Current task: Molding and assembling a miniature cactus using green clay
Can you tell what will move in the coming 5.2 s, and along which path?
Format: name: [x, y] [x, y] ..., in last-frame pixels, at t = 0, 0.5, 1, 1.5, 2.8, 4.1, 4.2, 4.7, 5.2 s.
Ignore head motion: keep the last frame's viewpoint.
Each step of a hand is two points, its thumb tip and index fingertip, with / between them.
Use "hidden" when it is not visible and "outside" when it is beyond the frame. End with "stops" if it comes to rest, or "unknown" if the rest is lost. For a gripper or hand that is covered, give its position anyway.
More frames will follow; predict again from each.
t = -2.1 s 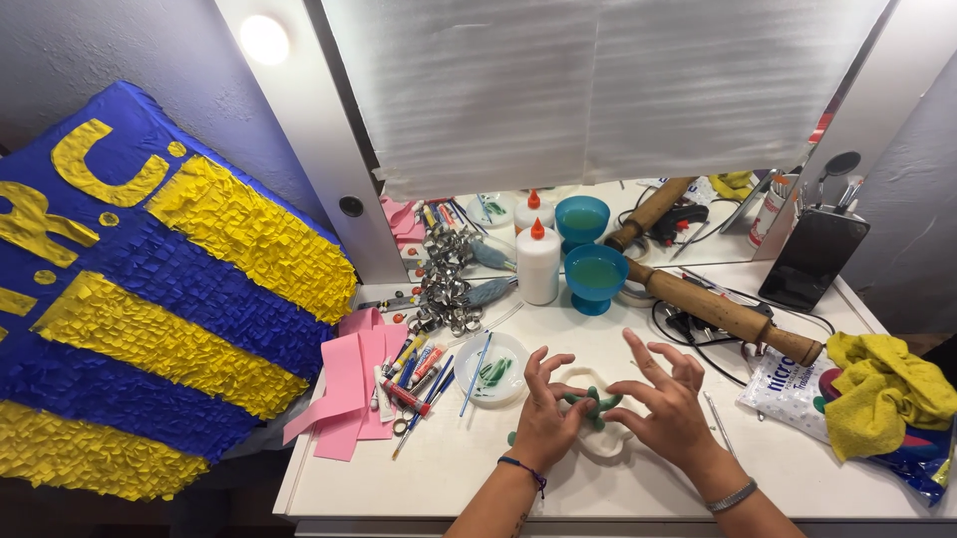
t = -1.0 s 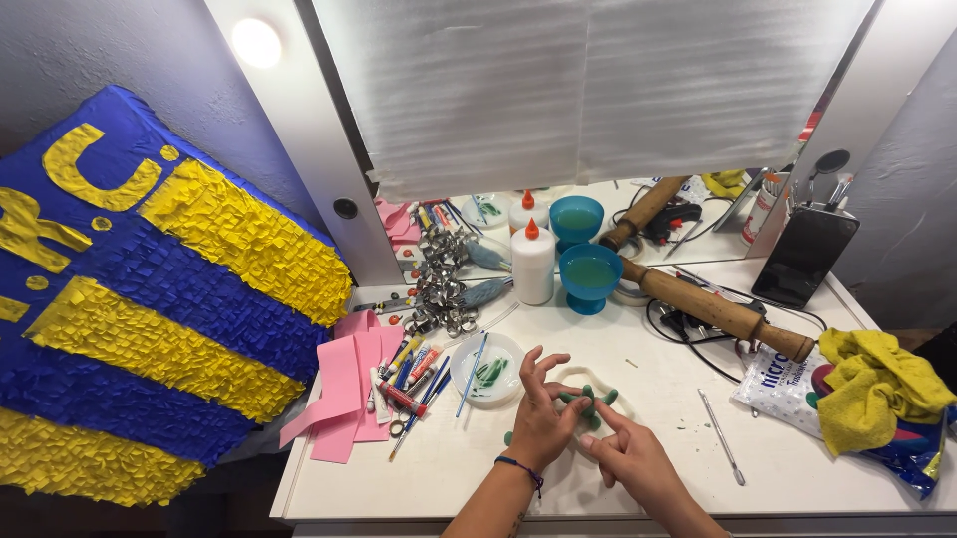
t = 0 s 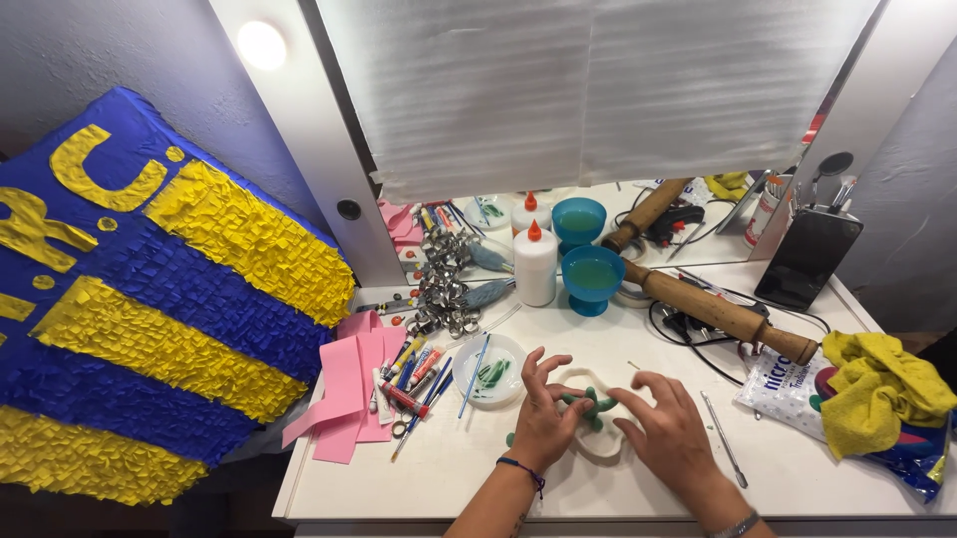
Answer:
right hand: [618, 419]/[613, 391] [621, 401]/[604, 404] [607, 417]/[611, 383] [607, 407]/[614, 403] [605, 400]/[607, 402] [589, 452]/[593, 411] [602, 446]/[605, 411] [614, 422]/[633, 383] [596, 415]/[596, 360]

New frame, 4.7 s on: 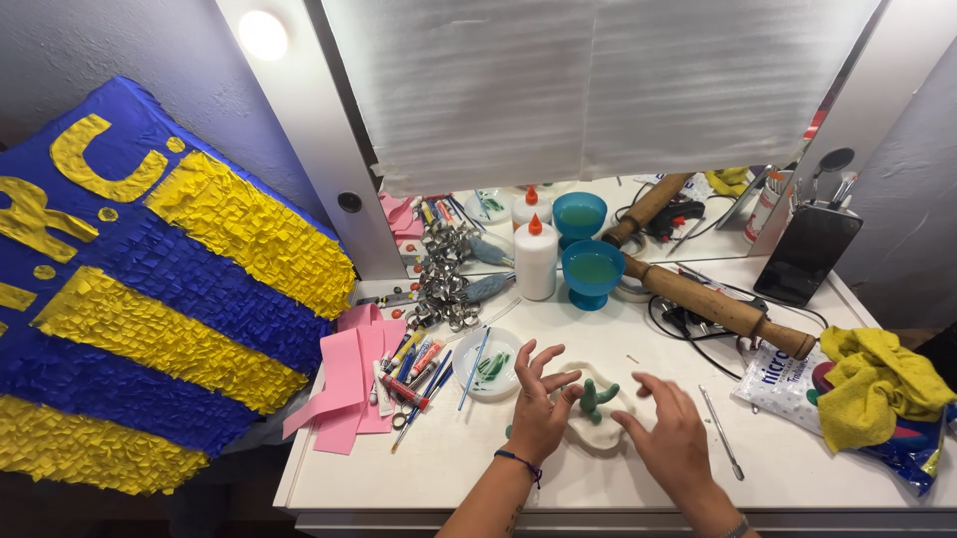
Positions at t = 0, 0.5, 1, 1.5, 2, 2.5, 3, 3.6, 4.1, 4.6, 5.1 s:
right hand: [613, 416]/[632, 377] [595, 408]/[596, 354] [593, 389]/[602, 336] [596, 389]/[589, 339] [618, 398]/[623, 360] [609, 400]/[613, 365] [594, 409]/[599, 384] [579, 392]/[582, 396] [578, 400]/[585, 378] [591, 403]/[617, 336] [591, 400]/[609, 342]

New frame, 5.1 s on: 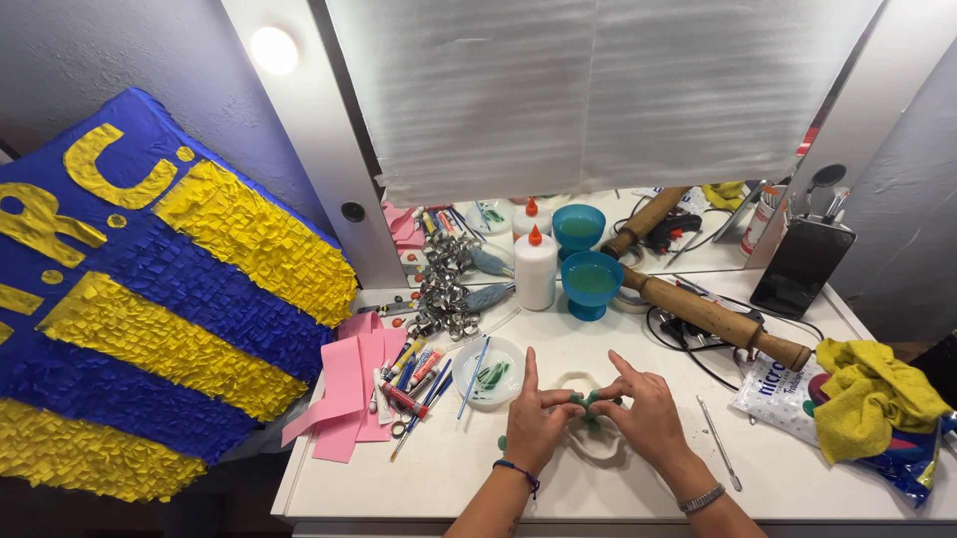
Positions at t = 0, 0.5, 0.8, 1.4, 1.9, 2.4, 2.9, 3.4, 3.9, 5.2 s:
left hand: [576, 409]/[528, 347] [581, 407]/[526, 347] [579, 412]/[533, 346] [586, 414]/[537, 346] [585, 411]/[535, 346] [588, 412]/[534, 346] [585, 413]/[536, 347] [576, 410]/[537, 347] [560, 397]/[523, 346] [573, 398]/[534, 349]
right hand: [591, 408]/[608, 351] [590, 408]/[604, 353] [592, 408]/[604, 353] [611, 417]/[621, 359] [608, 416]/[624, 359] [608, 411]/[619, 355] [606, 416]/[615, 349] [607, 415]/[625, 350] [609, 406]/[620, 351] [601, 402]/[612, 351]

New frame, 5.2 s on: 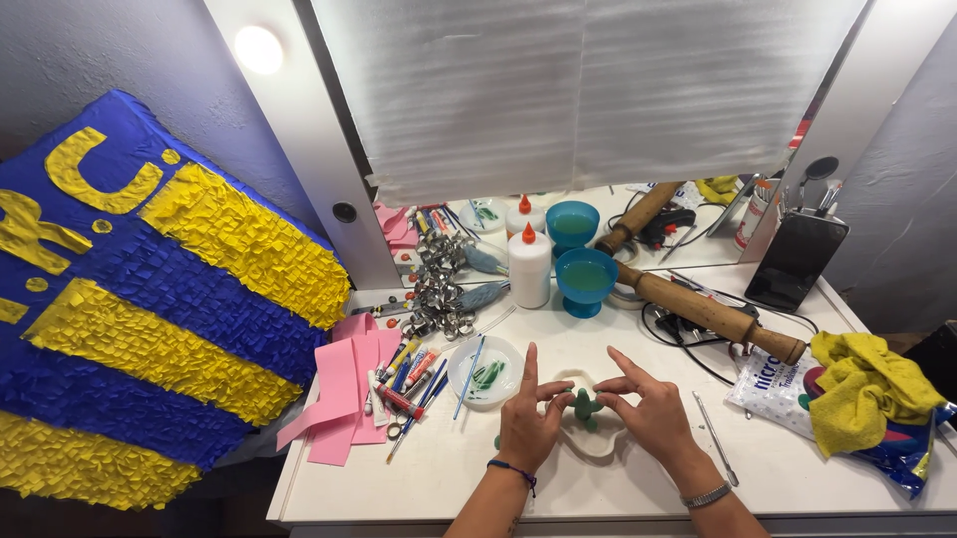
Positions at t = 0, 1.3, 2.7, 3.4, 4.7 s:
left hand: [571, 394]/[531, 346] [595, 410]/[599, 332] [602, 421]/[602, 335] [590, 426]/[572, 335] [593, 416]/[583, 329]
right hand: [599, 397]/[609, 347] [615, 425]/[601, 402] [608, 422]/[601, 402] [605, 418]/[602, 402] [611, 428]/[603, 399]

